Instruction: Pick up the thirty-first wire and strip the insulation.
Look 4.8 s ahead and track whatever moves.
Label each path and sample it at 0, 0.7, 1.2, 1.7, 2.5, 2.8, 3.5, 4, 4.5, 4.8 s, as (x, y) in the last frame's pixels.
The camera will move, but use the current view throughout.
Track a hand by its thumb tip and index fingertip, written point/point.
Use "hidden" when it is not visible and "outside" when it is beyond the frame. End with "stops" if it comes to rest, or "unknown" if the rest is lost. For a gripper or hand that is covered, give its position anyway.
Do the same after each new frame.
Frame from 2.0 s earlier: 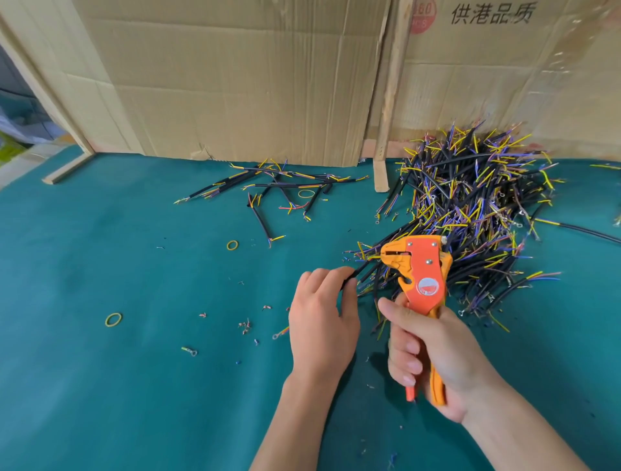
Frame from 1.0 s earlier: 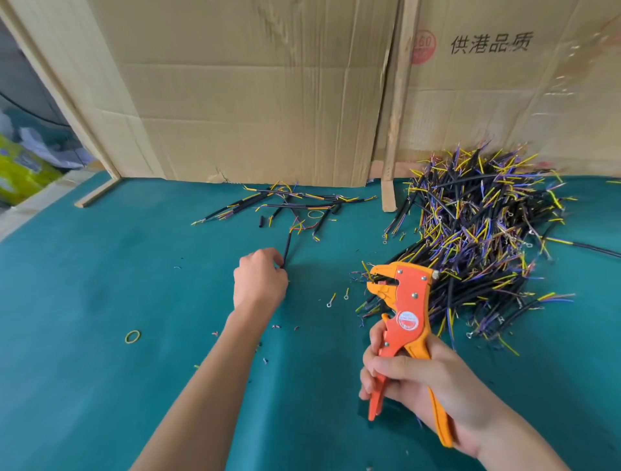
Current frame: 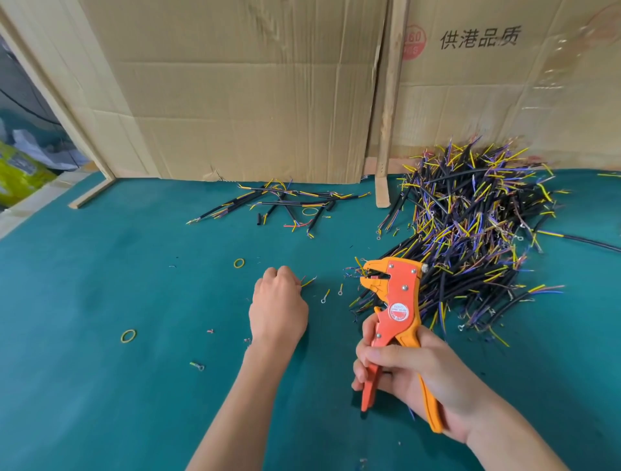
orange wire stripper: (397, 318) (400, 315) (415, 309) (405, 319) (417, 308) (399, 321) (403, 320) (436, 298) (433, 300) (418, 305)
short black wire with colored ends: (297, 289) (322, 299) (324, 304) (329, 307) (327, 305) (323, 303) (332, 309) (354, 273) hidden hidden
short black wire with colored ends: (315, 218) (315, 218) (315, 218) (315, 218) (315, 218) (315, 218) (315, 218) (315, 218) (317, 217) (300, 241)
left hand: (285, 287)/(290, 285) (337, 291)/(329, 297) (342, 289)/(345, 285) (349, 293)/(350, 291) (346, 291)/(349, 289) (336, 291)/(342, 294) (339, 302)/(348, 299) (371, 260)/(374, 265) (311, 240)/(299, 236) (284, 259)/(278, 263)
right hand: (359, 359)/(360, 339) (363, 356)/(363, 336) (386, 345)/(375, 330) (375, 362)/(369, 348) (381, 336)/(387, 332) (371, 362)/(374, 352) (365, 340)/(391, 361) (397, 328)/(394, 315) (395, 330)/(387, 313) (383, 337)/(376, 319)

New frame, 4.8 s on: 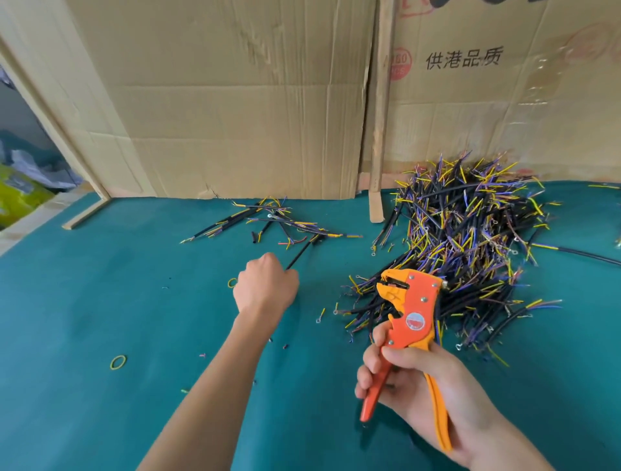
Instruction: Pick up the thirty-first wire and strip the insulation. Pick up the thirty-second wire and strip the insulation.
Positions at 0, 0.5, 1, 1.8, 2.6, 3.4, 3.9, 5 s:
orange wire stripper: (413, 327) (397, 333) (395, 332) (394, 333) (398, 336) (445, 314) (459, 310) (418, 327)
short black wire with colored ends: (295, 258) (300, 360) (303, 339) (306, 309) (328, 315) (362, 316) (370, 327) (354, 323)
left hand: (279, 277)/(273, 281) (297, 351)/(269, 372) (305, 294)/(305, 300) (318, 307)/(320, 309) (311, 303)/(298, 284) (372, 315)/(377, 306) (375, 322)/(387, 309) (377, 307)/(380, 315)
right hand: (378, 362)/(371, 342) (365, 370)/(357, 348) (361, 368)/(355, 348) (363, 364)/(356, 346) (369, 372)/(344, 347) (415, 333)/(386, 306) (428, 330)/(398, 300) (385, 356)/(371, 318)

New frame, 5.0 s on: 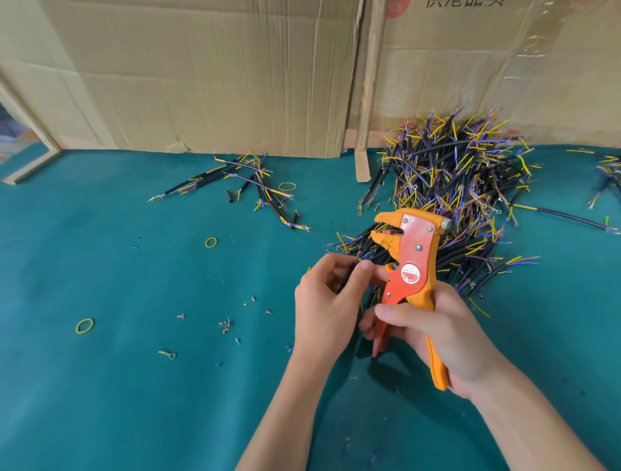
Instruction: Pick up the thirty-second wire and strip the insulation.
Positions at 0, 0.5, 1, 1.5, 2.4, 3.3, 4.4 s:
short black wire with colored ends: (343, 280) (324, 282) (320, 281) (322, 281) (322, 280) (310, 277) (314, 275)
left hand: (367, 262)/(369, 271) (347, 262)/(350, 251) (339, 265)/(352, 257) (342, 264)/(359, 259) (343, 264)/(358, 256) (327, 259)/(339, 248) (332, 261)/(345, 255)
right hand: (376, 309)/(361, 273) (392, 297)/(364, 281) (384, 322)/(359, 311) (380, 305)/(393, 322) (383, 305)/(385, 321) (373, 311)/(388, 311) (381, 336)/(367, 316)

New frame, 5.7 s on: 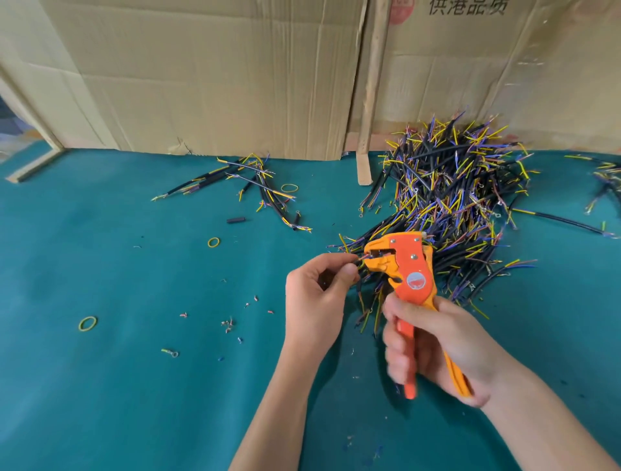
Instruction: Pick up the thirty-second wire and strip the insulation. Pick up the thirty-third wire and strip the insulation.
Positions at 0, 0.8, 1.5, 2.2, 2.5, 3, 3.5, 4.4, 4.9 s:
orange wire stripper: (415, 287) (407, 295) (428, 283) (435, 279) (420, 285) (416, 287) (417, 287) (431, 280) (446, 273)
short black wire with colored ends: (327, 279) (341, 279) (338, 279) hidden hidden hidden hidden hidden hidden
short black wire with colored ends: (279, 209) (279, 209) (279, 209) (282, 212) (293, 218) (323, 174) (322, 127) (345, 282) (352, 301)
short black wire with colored ends: hidden hidden hidden hidden hidden hidden (307, 189) (334, 221) (334, 221)
left hand: (348, 268)/(358, 260) (346, 267)/(355, 259) (344, 267)/(352, 256) (271, 225)/(277, 212) (289, 222)/(297, 211) (320, 180)/(325, 176) (323, 139)/(320, 132) (349, 259)/(358, 249) (360, 272)/(378, 269)
right hand: (381, 308)/(389, 324) (372, 327)/(371, 322) (390, 303)/(388, 303) (401, 309)/(390, 291) (387, 322)/(375, 304) (383, 325)/(370, 306) (383, 326)/(368, 308) (399, 312)/(382, 294) (412, 297)/(390, 276)

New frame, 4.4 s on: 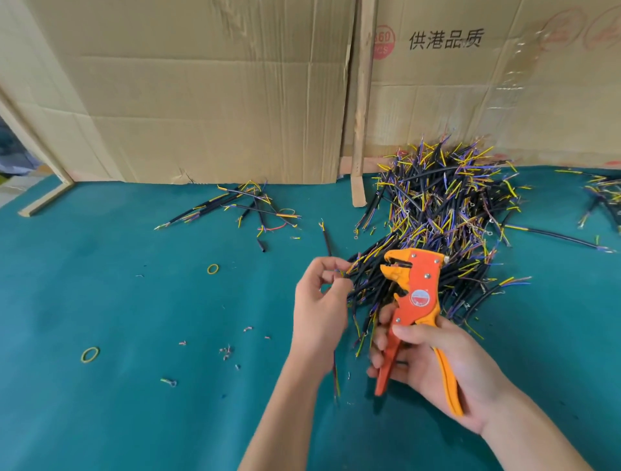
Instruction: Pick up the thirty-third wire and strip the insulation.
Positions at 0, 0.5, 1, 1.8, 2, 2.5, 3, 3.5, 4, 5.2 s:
orange wire stripper: (418, 304) (435, 297) (438, 296) (428, 301) (427, 301) (424, 303) (422, 312) (416, 324) (421, 318) (401, 325)
short black wire with colored ends: (334, 309) (342, 327) (349, 327) (346, 322) (349, 323) (344, 326) (339, 331) (331, 321) (332, 319) (328, 315)
left hand: (342, 284)/(350, 273) (353, 296)/(370, 293) (365, 307)/(375, 307) (360, 295)/(365, 301) (364, 296)/(367, 302) (355, 293)/(359, 299) (339, 289)/(344, 293) (348, 295)/(353, 296) (346, 292)/(351, 297) (339, 289)/(348, 291)
right hand: (388, 337)/(373, 319) (401, 321)/(382, 300) (402, 327)/(386, 294) (394, 332)/(383, 288) (393, 330)/(382, 290) (391, 333)/(373, 296) (401, 340)/(376, 334) (397, 368)/(389, 357) (387, 332)/(414, 355) (376, 368)/(364, 355)

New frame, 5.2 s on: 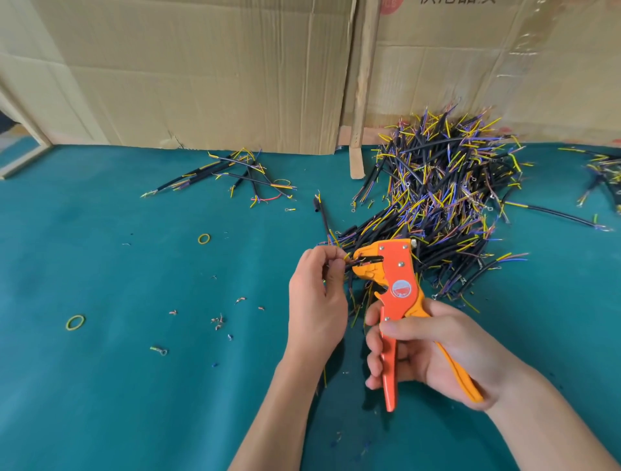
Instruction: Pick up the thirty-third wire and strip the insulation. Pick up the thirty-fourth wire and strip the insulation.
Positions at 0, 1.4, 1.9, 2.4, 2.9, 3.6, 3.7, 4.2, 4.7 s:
orange wire stripper: (401, 295) (394, 299) (399, 297) (421, 281) (446, 267) (404, 281) (405, 281) (411, 277) (438, 268)
short black wire with colored ends: hidden hidden hidden hidden hidden hidden hidden (327, 242) (346, 288)
left hand: (336, 260)/(345, 262) (324, 259)/(339, 264) (329, 261)/(343, 263) (345, 266)/(356, 261) (367, 181)/(377, 176) (286, 168)/(289, 169) (273, 138)/(277, 137) (332, 243)/(349, 232) (366, 279)/(362, 275)
right hand: (374, 337)/(361, 325) (367, 339)/(359, 329) (366, 318)/(371, 327) (374, 297)/(387, 306) (410, 292)/(398, 276) (370, 319)/(360, 299) (370, 319)/(360, 299) (380, 306)/(365, 291) (397, 297)/(380, 264)

